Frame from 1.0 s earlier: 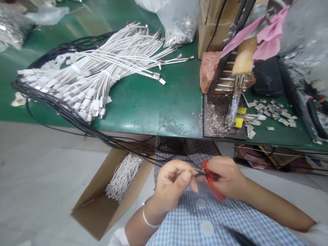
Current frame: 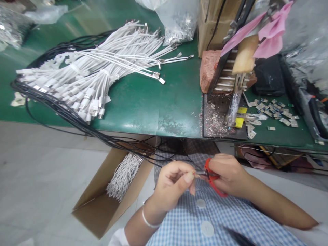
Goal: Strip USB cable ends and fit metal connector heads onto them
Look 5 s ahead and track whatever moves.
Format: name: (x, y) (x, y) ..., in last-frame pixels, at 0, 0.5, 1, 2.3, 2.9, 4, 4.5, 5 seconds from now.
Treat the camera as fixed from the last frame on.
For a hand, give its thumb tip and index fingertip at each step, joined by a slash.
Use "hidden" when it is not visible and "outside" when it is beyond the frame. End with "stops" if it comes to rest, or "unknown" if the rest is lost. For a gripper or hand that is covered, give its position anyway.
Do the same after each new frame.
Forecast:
red-handled scissors: (211, 175) (209, 181) (208, 173) (210, 178) (210, 175) (205, 182) (207, 175) (210, 174)
black USB cable: (194, 174) (191, 172) (190, 169) (189, 167) (193, 167) (186, 164) (190, 165) (192, 167)
left hand: (192, 177)/(196, 180) (188, 175)/(192, 173) (186, 171)/(192, 173) (189, 170)/(192, 168) (193, 171)/(195, 167) (186, 169)/(192, 168) (188, 169)/(191, 168) (193, 170)/(196, 169)
right hand: (202, 172)/(218, 182) (189, 188)/(207, 189) (199, 168)/(215, 179) (199, 175)/(219, 184) (203, 168)/(217, 181) (185, 186)/(204, 187) (195, 175)/(215, 182) (201, 170)/(220, 180)

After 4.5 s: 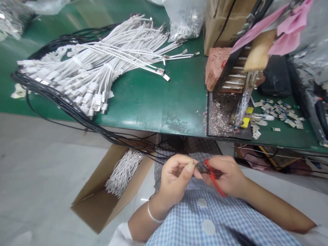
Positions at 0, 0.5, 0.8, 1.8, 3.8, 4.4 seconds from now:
red-handled scissors: (211, 174) (214, 172) (214, 171) (215, 171) outside outside
black USB cable: (194, 163) (197, 165) (197, 165) (198, 166) (211, 167) (216, 176)
left hand: (192, 166)/(195, 166) (197, 168)/(201, 167) (197, 169)/(201, 166) (199, 170)/(203, 167) (212, 171)/(217, 175) (215, 180)/(217, 183)
right hand: (198, 173)/(218, 181) (204, 169)/(223, 179) (204, 168)/(223, 178) (207, 167)/(223, 179) outside/(326, 120) (224, 175)/(220, 178)

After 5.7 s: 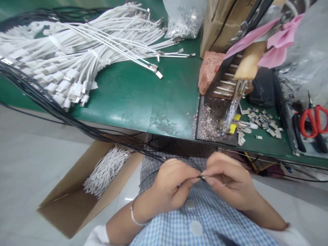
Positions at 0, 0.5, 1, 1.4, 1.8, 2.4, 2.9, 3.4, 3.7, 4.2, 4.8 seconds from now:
black USB cable: (199, 177) (201, 179) (199, 176) (205, 190) (197, 170) (199, 172) (199, 173) (199, 171) (198, 173) (199, 167) (198, 164)
left hand: (197, 178)/(202, 180) (197, 180)/(203, 183) (197, 178)/(199, 181) (202, 187)/(206, 189) (194, 171)/(197, 175) (194, 172)/(199, 175) (194, 173)/(200, 174) (193, 173)/(198, 173) (192, 175)/(198, 175) (193, 171)/(198, 172) (192, 169)/(198, 170)
right hand: (206, 177)/(202, 179) (205, 178)/(204, 181) (206, 174)/(203, 179) (206, 185)/(208, 192) (205, 171)/(200, 173) (205, 172)/(201, 176) (207, 173)/(203, 178) (208, 172)/(204, 179) (207, 172)/(204, 179) (207, 168)/(206, 175) (203, 167)/(203, 168)

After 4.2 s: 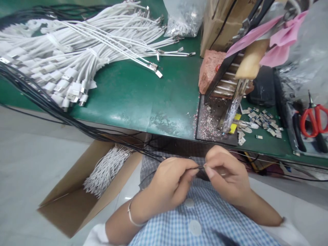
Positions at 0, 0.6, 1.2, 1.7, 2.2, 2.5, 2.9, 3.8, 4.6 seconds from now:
black USB cable: (199, 167) (198, 164) (201, 168) (198, 166) (201, 172) (199, 168) (200, 171) (201, 172) (203, 174)
left hand: (194, 170)/(198, 172) (193, 169)/(198, 170) (194, 171)/(199, 173) (192, 170)/(197, 172) (193, 173)/(200, 178) (192, 172)/(199, 174) (192, 174)/(200, 175) (191, 176)/(200, 176) (197, 178)/(202, 186)
right hand: (207, 168)/(207, 175) (203, 167)/(203, 168) (201, 170)/(205, 172) (207, 168)/(204, 176) (207, 171)/(208, 179) (207, 169)/(205, 176) (209, 170)/(209, 177) (211, 175)/(207, 185) (212, 179)/(206, 185)

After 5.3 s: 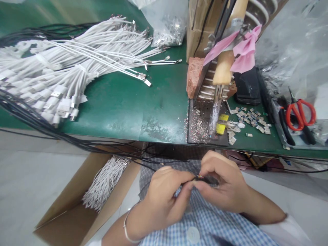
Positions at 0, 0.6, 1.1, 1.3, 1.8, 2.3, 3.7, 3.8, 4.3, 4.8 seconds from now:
black USB cable: (195, 178) (197, 211) (195, 184) (196, 188) (195, 181) (194, 179) (194, 181) (195, 180) (195, 177) (192, 171)
left hand: (188, 182)/(196, 183) (188, 202)/(198, 217) (194, 191)/(194, 189) (197, 193)/(197, 190) (192, 185)/(196, 189) (190, 183)/(195, 185) (189, 182)/(195, 185) (189, 183)/(196, 186) (189, 183)/(196, 180) (189, 174)/(195, 176)
right hand: (196, 180)/(203, 182) (200, 217)/(210, 219) (205, 182)/(202, 189) (206, 185)/(203, 193) (220, 166)/(222, 178) (199, 179)/(201, 181) (200, 180)/(202, 185) (201, 178)/(201, 186) (216, 169)/(217, 180) (232, 174)/(221, 174)

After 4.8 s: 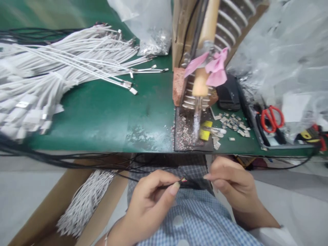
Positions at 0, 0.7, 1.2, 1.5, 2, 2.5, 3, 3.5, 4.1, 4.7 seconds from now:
black USB cable: (179, 182) (184, 174) (188, 180) (188, 179) (186, 164) (187, 153) stops
small metal connector head: hidden hidden (195, 177) (194, 176) (195, 162) (194, 150) stops
left hand: (176, 186)/(181, 187) (184, 174)/(182, 177) (190, 182)/(187, 187) (190, 183)/(186, 189) (189, 166)/(184, 169) (193, 156)/(185, 158) (193, 154)/(186, 155) (195, 154)/(186, 155) (192, 159)/(185, 159) (192, 156)/(187, 157)
right hand: (217, 182)/(207, 183) (236, 146)/(237, 149) (200, 179)/(197, 180) (199, 179)/(195, 180) (206, 172)/(201, 173) (202, 163)/(204, 165) (202, 160)/(204, 162) (202, 159)/(203, 160) (202, 160)/(204, 163) (202, 157)/(204, 160)

